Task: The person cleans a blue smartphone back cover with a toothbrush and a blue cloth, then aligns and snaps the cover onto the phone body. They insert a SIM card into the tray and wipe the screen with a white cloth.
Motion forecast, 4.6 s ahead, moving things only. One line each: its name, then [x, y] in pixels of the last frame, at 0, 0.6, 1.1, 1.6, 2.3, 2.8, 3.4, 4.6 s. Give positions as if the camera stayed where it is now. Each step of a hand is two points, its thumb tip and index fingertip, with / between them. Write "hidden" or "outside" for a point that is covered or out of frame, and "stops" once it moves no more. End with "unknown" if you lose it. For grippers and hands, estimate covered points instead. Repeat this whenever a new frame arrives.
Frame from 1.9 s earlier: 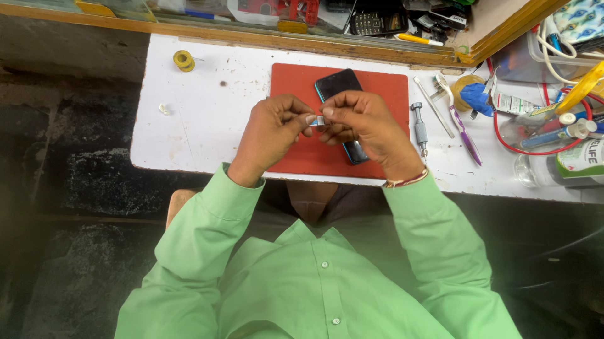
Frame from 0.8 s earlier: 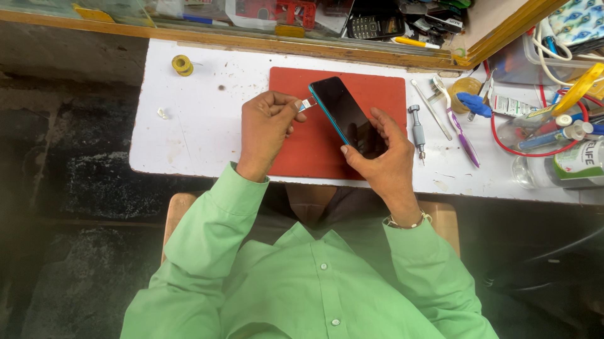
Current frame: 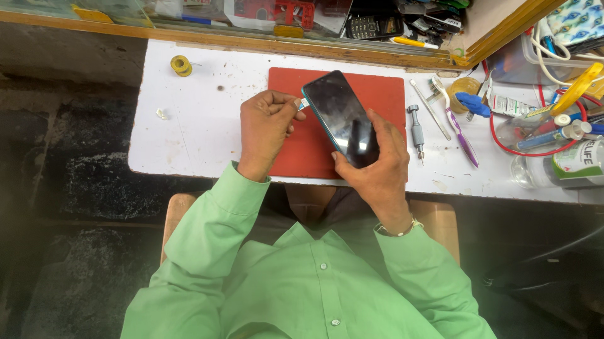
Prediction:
left hand: [297, 100]/[298, 104] [295, 99]/[297, 103] [294, 103]/[295, 103] [296, 104]/[297, 111] [295, 102]/[297, 107] [299, 100]/[300, 106] [300, 101]/[301, 104] [296, 94]/[308, 86]
right hand: [338, 155]/[368, 111] [332, 157]/[363, 115] [331, 159]/[362, 118] [332, 159]/[364, 122] [328, 160]/[363, 123] [327, 159]/[358, 128] [332, 159]/[363, 128] [341, 159]/[378, 122]

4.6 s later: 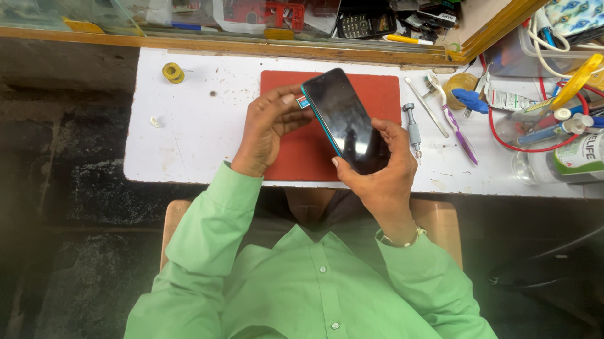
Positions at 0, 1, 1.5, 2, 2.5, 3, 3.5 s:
blue smartphone: [344, 121] [334, 126] [332, 131] [324, 127] [329, 130] [323, 132] [322, 122]
SIM tray with card: [303, 102] [296, 108] [295, 112] hidden hidden hidden hidden
left hand: [289, 97]/[302, 88] [296, 104]/[301, 103] [291, 110]/[302, 72] [296, 98]/[309, 82] [292, 96]/[309, 84] [296, 98]/[306, 91] [292, 110]/[294, 92]
right hand: [336, 160]/[373, 122] [327, 164]/[357, 135] [334, 169]/[366, 128] [342, 167]/[365, 124] [349, 161]/[365, 123] [343, 164]/[360, 124] [334, 155]/[346, 113]

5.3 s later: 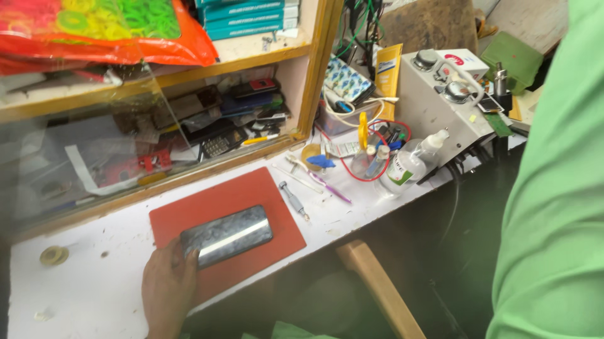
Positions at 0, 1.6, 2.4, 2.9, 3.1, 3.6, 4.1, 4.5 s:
blue smartphone: [226, 236] [219, 239] [218, 235] [231, 226] [231, 226] [231, 226] [233, 227] [229, 219]
screen protector with black and yellow backing: hidden hidden hidden hidden [325, 259] [246, 264] [258, 200] [254, 203]
left hand: [195, 254]/[177, 241] [185, 260]/[169, 245] [182, 256]/[168, 242] [290, 299]/[262, 260] [312, 302]/[301, 269] [274, 277]/[283, 270] [222, 242]/[177, 235] [210, 229]/[187, 216]
right hand: [446, 27]/[447, 8] [441, 68]/[444, 60] [426, 167]/[432, 169] [489, 257]/[508, 257] [367, 260]/[377, 242] [285, 304]/[287, 247] [282, 221]/[278, 213] [281, 222]/[276, 211]

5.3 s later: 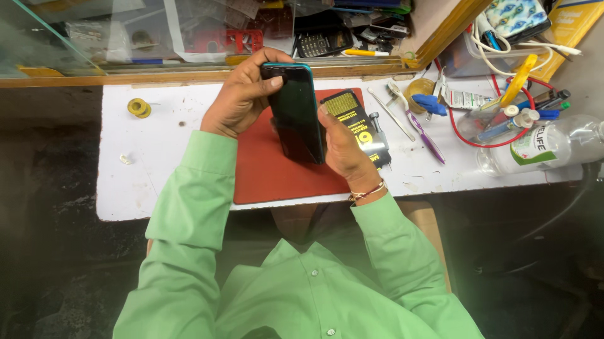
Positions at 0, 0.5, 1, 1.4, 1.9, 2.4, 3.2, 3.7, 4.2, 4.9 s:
blue smartphone: [295, 113] [328, 102] [330, 103] [330, 103] [330, 102] [329, 104] [313, 122] [293, 130] stops
left hand: [281, 80]/[288, 63] [278, 59]/[290, 41] [262, 60]/[274, 53] [260, 59]/[272, 51] [260, 60]/[272, 52] [263, 60]/[274, 53] [289, 79]/[305, 78] [286, 89]/[290, 84] [293, 96]/[283, 82] [301, 99]/[290, 82]
right hand: [323, 105]/[291, 101] [360, 99]/[314, 89] [365, 99]/[313, 91] [364, 100]/[313, 90] [364, 100]/[314, 89] [364, 101]/[312, 92] [349, 110]/[295, 112] [347, 124]/[358, 108] [330, 138]/[350, 100] [333, 120]/[361, 76]

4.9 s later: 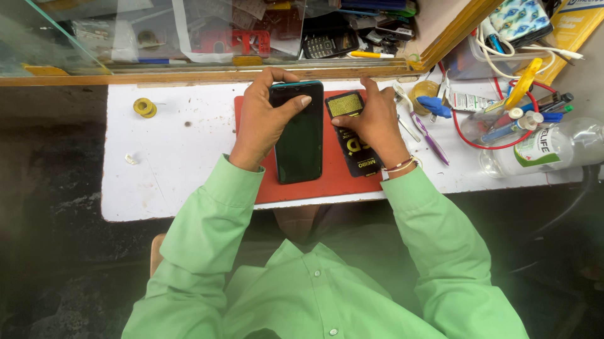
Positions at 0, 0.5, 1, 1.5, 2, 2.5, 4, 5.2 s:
small metal blade: hidden hidden hidden hidden [343, 85] [328, 81] [322, 85] hidden
blue cloth: [435, 106] [435, 106] [439, 89] [442, 75] [433, 85] stops
left hand: [307, 100]/[296, 82] [298, 101]/[286, 85] [300, 101]/[288, 84] [304, 102]/[293, 85] [305, 98]/[295, 83] [308, 97]/[298, 82] [317, 110]/[310, 85] [312, 113]/[303, 86]
right hand: [336, 120]/[365, 77] [393, 140]/[396, 134] [401, 108]/[391, 102] [396, 95]/[397, 94] [347, 89]/[346, 78] [332, 85]/[332, 73] [329, 87]/[327, 77] [338, 105]/[340, 92]

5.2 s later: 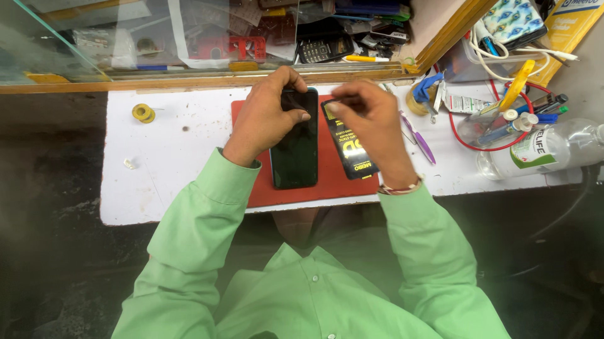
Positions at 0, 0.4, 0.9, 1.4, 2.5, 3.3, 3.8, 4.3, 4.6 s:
blue smartphone: [294, 138] [295, 138] [295, 139] [295, 138] [291, 132] [288, 131] [264, 142] [281, 152] [283, 154]
clear black-edged screen protector: hidden [296, 139] [296, 140] [296, 138] [292, 134] [322, 130] [350, 105] [261, 43] [228, 102]
left hand: [309, 117]/[298, 90] [308, 117]/[299, 93] [308, 111]/[300, 93] [287, 87]/[298, 91] [268, 67]/[293, 85] [287, 88]/[290, 82] [233, 103]/[238, 99] [252, 151]/[238, 146] [172, 127]/[190, 108]
right hand: [334, 108]/[336, 95] [312, 104]/[318, 96] [315, 99]/[316, 100] [315, 98]/[316, 99] [314, 103]/[315, 101] [348, 91]/[347, 93] [380, 72]/[377, 59] [282, 95]/[281, 90] [273, 129]/[272, 132]

